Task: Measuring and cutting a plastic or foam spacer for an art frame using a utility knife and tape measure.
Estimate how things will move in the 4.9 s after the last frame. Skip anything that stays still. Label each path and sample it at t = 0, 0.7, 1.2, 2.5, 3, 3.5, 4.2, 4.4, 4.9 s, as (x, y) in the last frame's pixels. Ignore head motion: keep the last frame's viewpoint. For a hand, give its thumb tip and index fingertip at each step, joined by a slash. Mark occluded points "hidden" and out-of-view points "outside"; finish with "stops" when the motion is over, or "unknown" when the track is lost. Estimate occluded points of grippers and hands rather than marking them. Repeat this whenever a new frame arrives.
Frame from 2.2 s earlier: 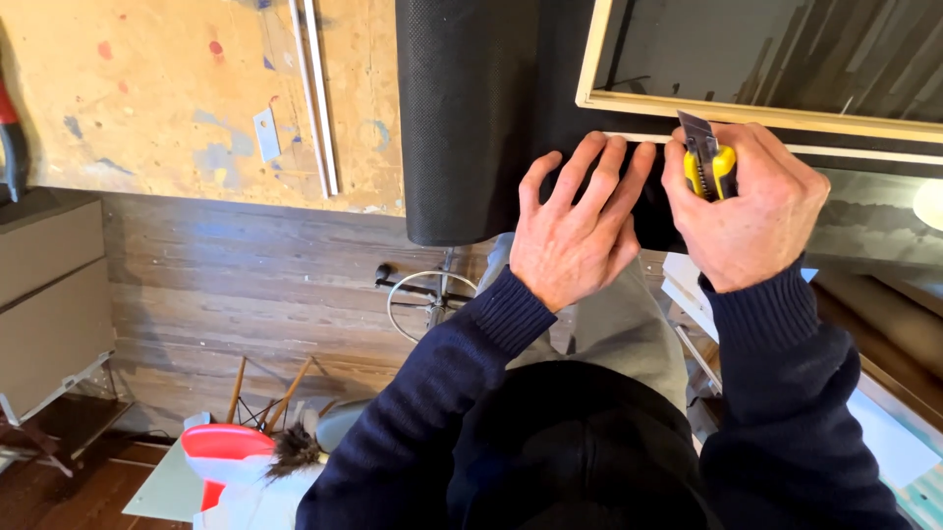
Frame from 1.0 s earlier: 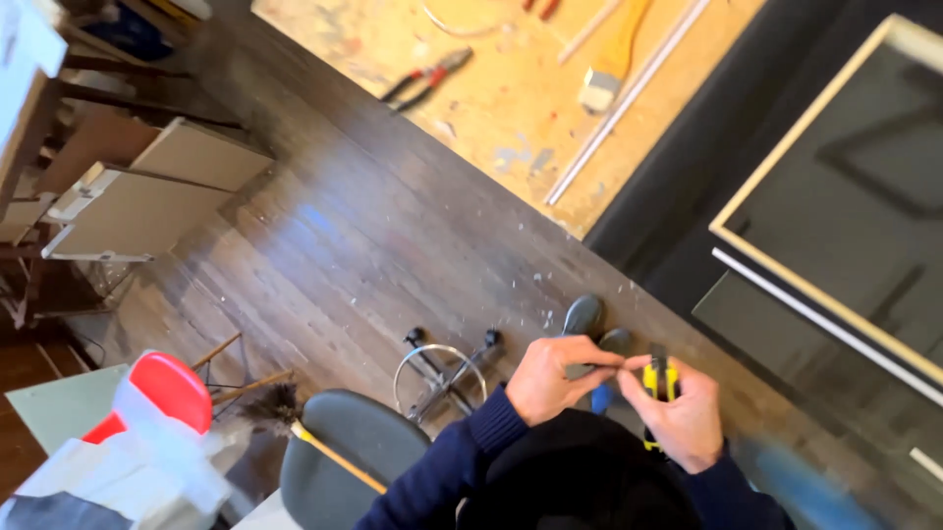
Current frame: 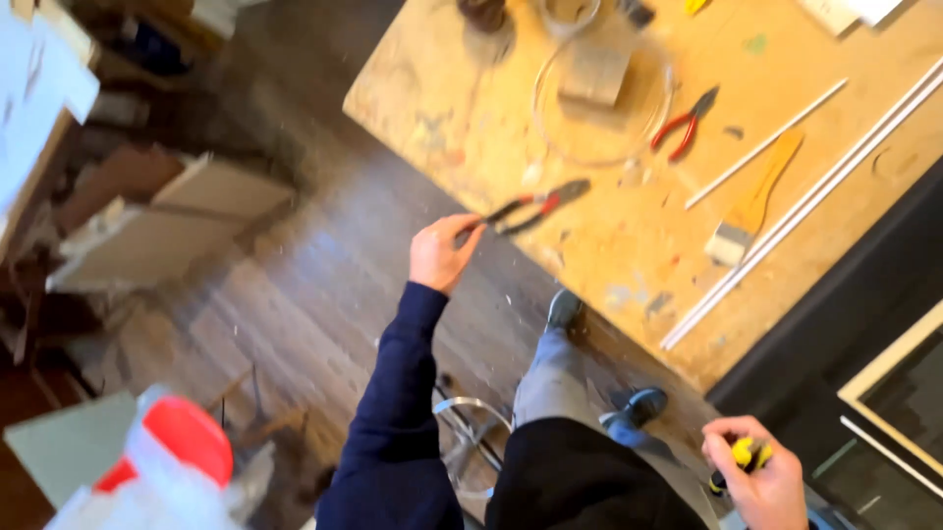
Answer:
yellow and black utility knife: (744, 456) (722, 404) (845, 476) outside outside outside outside outside outside
roll of white tape: (569, 12) outside (774, 370) outside outside outside outside outside outside
left hand: (478, 228)/(475, 217) (546, 35)/(557, 23) (737, 401)/(762, 390) outside outside outside outside outside outside
right hand: (710, 435)/(709, 431) (679, 381)/(682, 370) (764, 428)/(782, 411) outside outside outside outside outside outside

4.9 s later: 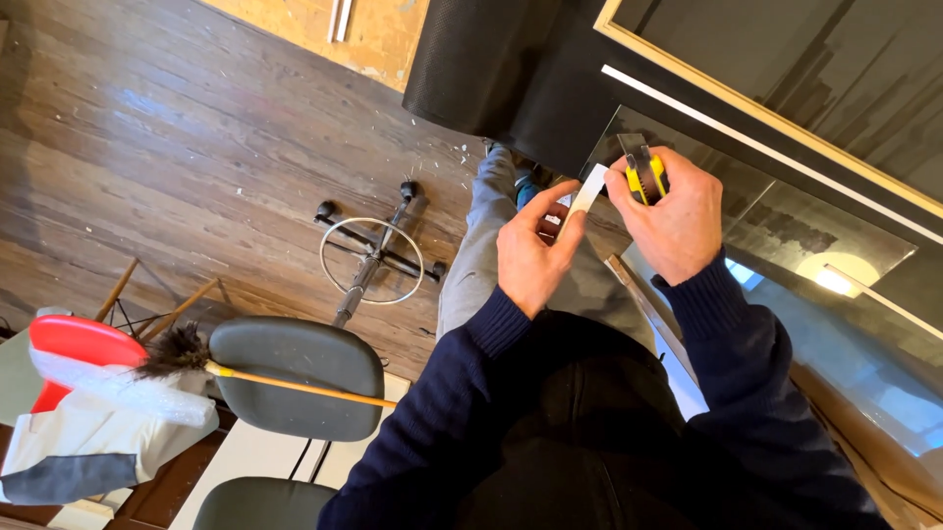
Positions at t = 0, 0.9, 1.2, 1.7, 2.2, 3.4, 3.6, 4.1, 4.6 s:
yellow and black utility knife: (644, 175) (636, 175) (633, 174) (632, 175) (642, 172) (629, 222) (626, 220) stops
left hand: (581, 217)/(574, 185) (578, 215)/(571, 188) (579, 214)/(569, 188) (578, 216)/(569, 190) (578, 216)/(566, 190) (575, 217)/(558, 177) (576, 215)/(558, 173) (576, 218)/(565, 178) (574, 217)/(568, 180)
right hand: (611, 176)/(624, 174) (606, 170)/(624, 170) (604, 170)/(625, 170) (602, 171)/(628, 162) (605, 169)/(640, 167) (635, 243)/(623, 189) stops

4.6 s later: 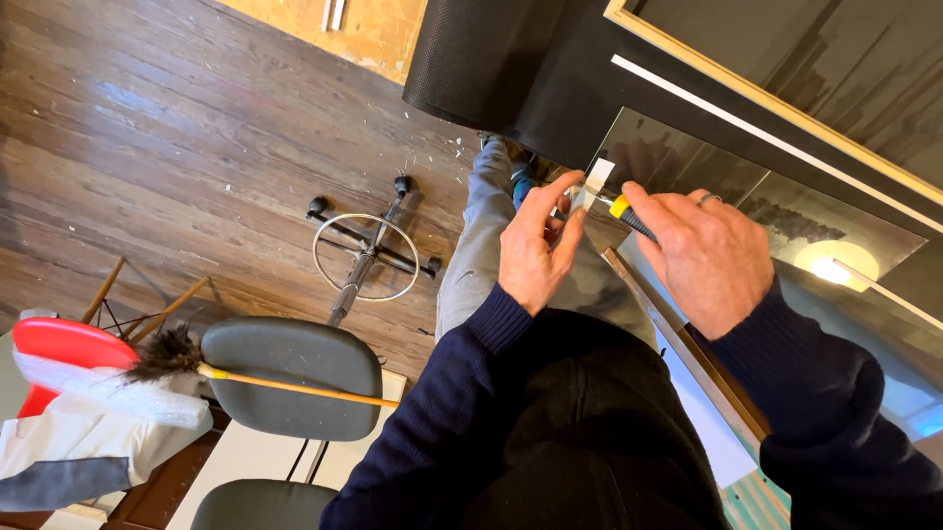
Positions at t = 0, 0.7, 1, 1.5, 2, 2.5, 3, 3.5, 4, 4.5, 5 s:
yellow and black utility knife: (629, 213) (622, 210) (622, 209) (623, 208) (623, 209) (624, 207) (656, 243) (634, 257) (694, 235) (685, 185) (652, 166)
roll of white tape: (569, 205) (571, 203) (571, 201) (572, 201) (570, 201) (575, 204) (545, 219) (207, 24) outside hidden hidden
left hand: (581, 213)/(576, 174) (580, 212)/(575, 173) (577, 212)/(574, 173) (578, 212)/(576, 172) (574, 212)/(574, 173) (576, 212)/(578, 172) (547, 236)/(541, 191) (258, 51)/(233, 33) (445, 109)/(420, 82) (622, 181)/(584, 103) (614, 194)/(600, 176)
right hand: (639, 238)/(631, 189) (633, 239)/(626, 187) (628, 237)/(637, 201) (632, 231)/(643, 206) (633, 232)/(644, 207) (637, 224)/(645, 202) (653, 264)/(664, 234) (620, 266)/(627, 230) (683, 245)/(689, 207) (673, 205)/(671, 162) (653, 183)/(628, 153)

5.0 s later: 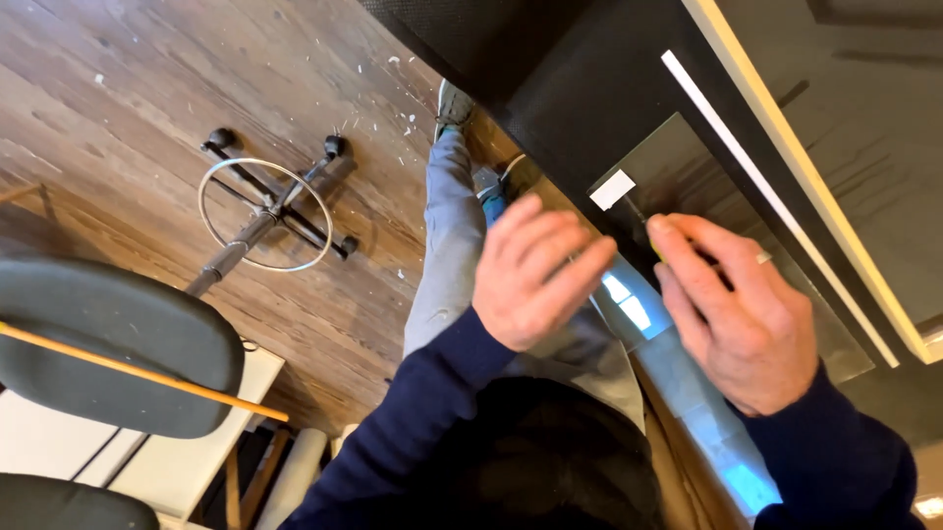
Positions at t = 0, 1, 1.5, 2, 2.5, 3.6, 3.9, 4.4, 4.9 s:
yellow and black utility knife: (675, 250) (637, 242) (636, 234) (640, 235) (643, 238) (639, 223) stops
left hand: (602, 259)/(607, 234) (601, 256)/(618, 224) (600, 252)/(618, 219) (602, 250)/(619, 213) stops
right hand: (660, 269)/(658, 222) (649, 269)/(620, 220) (652, 264)/(619, 215) (654, 264)/(621, 216) (660, 268)/(621, 215) (649, 250)/(624, 204) (654, 251)/(629, 205) (654, 250)/(624, 202) (653, 251)/(622, 199)

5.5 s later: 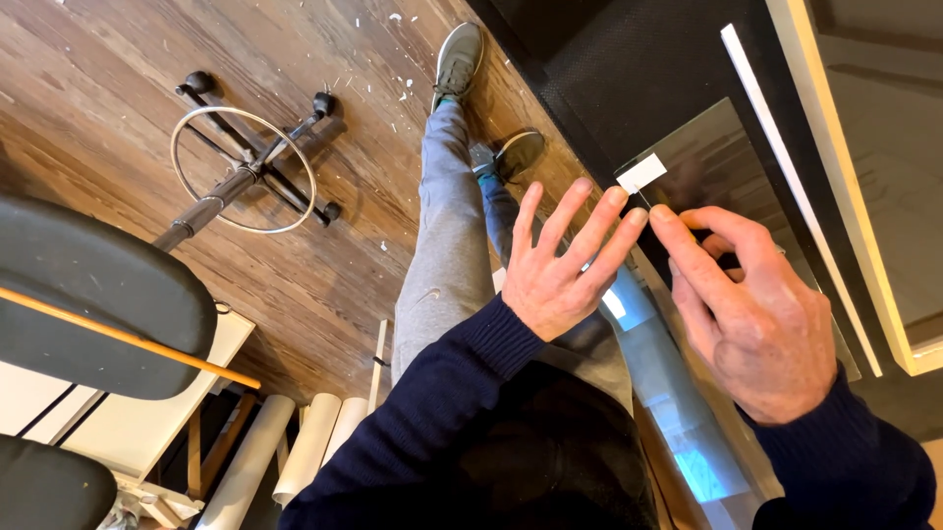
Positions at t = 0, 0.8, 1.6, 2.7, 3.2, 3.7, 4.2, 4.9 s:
yellow and black utility knife: (667, 236) (684, 248) (666, 221) (674, 241) (677, 217) (671, 217) (680, 227) (681, 218)
right hand: (679, 269)/(656, 216) (690, 276)/(672, 227) (682, 255)/(661, 200) (690, 278)/(669, 221) (682, 242)/(670, 190) (681, 248)/(664, 190) (692, 255)/(672, 206) (684, 243)/(673, 192)

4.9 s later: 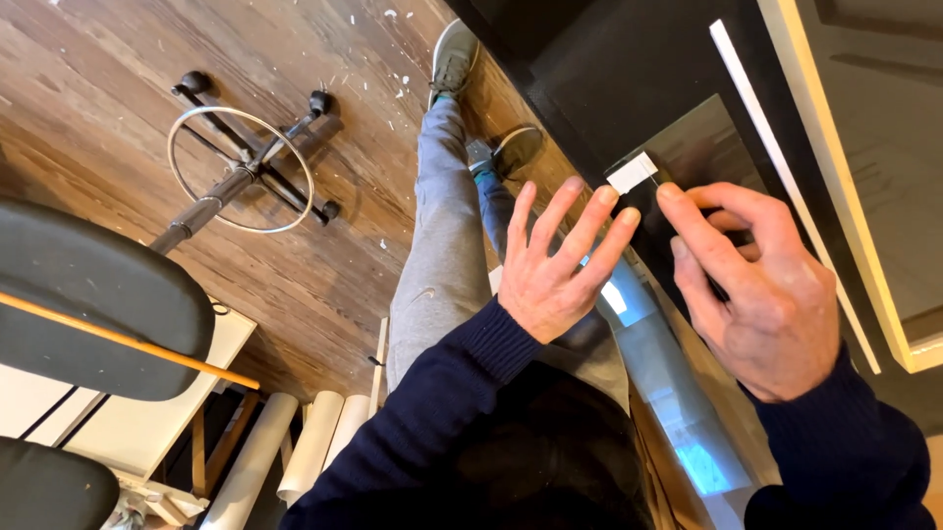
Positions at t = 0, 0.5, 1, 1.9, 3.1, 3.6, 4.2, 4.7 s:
yellow and black utility knife: (673, 219) (668, 212) (672, 216) (678, 212) (676, 215) (678, 214) (687, 227) (714, 257)
left hand: (605, 245)/(634, 215) (602, 243)/(630, 213) (608, 242)/(635, 211) (603, 242)/(635, 214) (606, 243)/(635, 216) (604, 243)/(635, 214) (608, 237)/(640, 212) (615, 247)/(657, 212)
right hand: (678, 245)/(663, 194) (673, 244)/(654, 188) (680, 250)/(662, 196) (682, 240)/(671, 187) (682, 246)/(665, 189) (687, 245)/(669, 190) (697, 257)/(682, 202) (695, 270)/(729, 215)

